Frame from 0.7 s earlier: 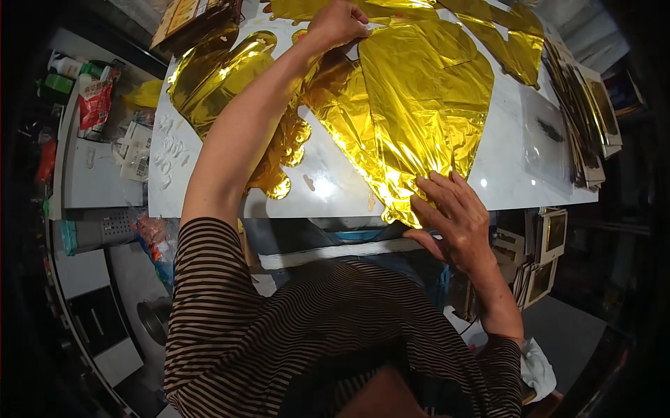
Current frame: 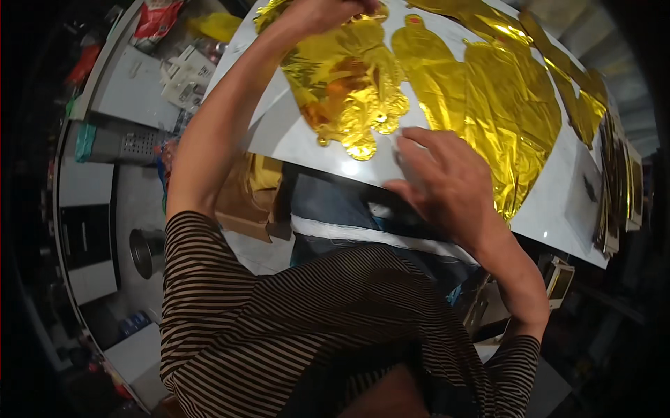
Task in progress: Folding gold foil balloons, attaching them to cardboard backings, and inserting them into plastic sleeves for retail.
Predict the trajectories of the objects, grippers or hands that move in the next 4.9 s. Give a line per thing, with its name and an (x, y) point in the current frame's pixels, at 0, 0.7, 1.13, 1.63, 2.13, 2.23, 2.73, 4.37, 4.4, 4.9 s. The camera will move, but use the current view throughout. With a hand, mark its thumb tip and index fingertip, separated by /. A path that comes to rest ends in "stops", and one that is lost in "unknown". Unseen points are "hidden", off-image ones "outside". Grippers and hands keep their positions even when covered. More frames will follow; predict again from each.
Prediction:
wide gold foil balloon: (340, 73) (339, 79) (338, 79) (329, 13) hidden hidden (534, 81) (501, 133) (502, 133) (498, 129)
left hand: (369, 9)/(372, 7) (310, 88)/(315, 76) (319, 79)/(317, 70) (321, 69)/(320, 38) (360, 41)/(348, 16) outside outside/(486, 1) (468, 40)/(465, 34) (468, 40)/(465, 34) (460, 37)/(455, 23)
right hand: (397, 186)/(407, 146) (348, 99)/(360, 98) (352, 87)/(370, 94) outside unknown

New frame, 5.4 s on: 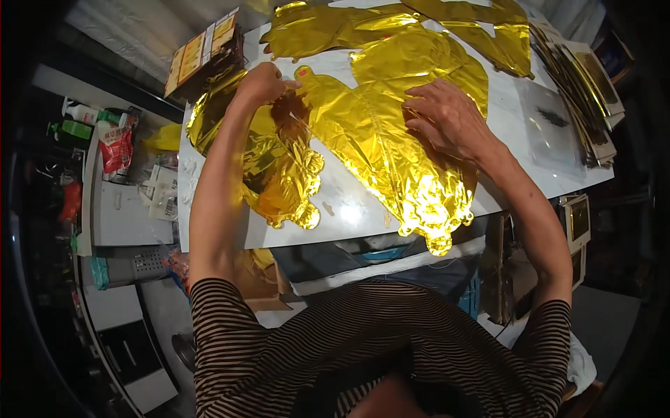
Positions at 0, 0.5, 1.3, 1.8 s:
gold foil balloon with red-tipped tab: (348, 131) (346, 129) (360, 114) (399, 123)
left hand: (300, 85)/(276, 82) (301, 94)/(277, 92) (315, 78)/(310, 86) (361, 56)/(366, 57)

